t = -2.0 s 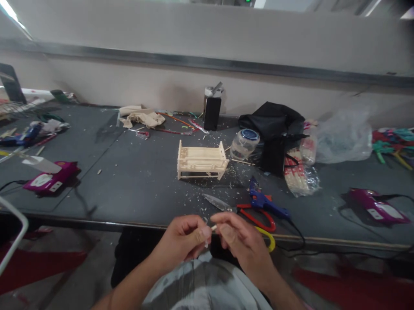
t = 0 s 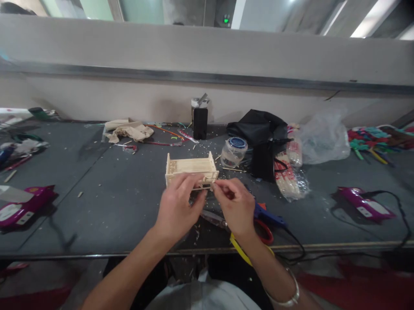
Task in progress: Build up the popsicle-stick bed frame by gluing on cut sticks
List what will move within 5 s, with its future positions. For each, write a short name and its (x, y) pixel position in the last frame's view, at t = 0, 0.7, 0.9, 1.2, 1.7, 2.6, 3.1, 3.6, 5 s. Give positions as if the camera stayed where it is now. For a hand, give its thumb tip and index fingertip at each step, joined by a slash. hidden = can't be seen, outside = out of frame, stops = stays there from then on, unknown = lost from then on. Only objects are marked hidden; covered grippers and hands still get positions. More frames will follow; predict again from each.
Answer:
left hand: (202, 190)/(205, 177) (207, 175)/(216, 162) (208, 173)/(218, 164) (206, 172)/(217, 163) (207, 172)/(220, 160) (205, 173)/(218, 160) (206, 173)/(218, 160) (207, 174)/(217, 159) (207, 173)/(215, 158)

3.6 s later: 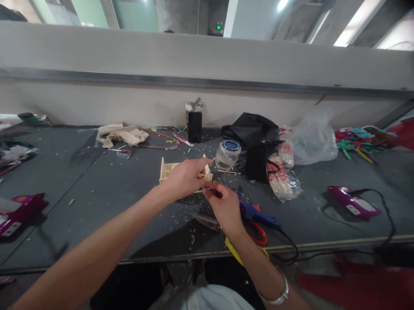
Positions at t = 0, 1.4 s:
right hand: (204, 189)/(202, 185) (209, 191)/(208, 196)

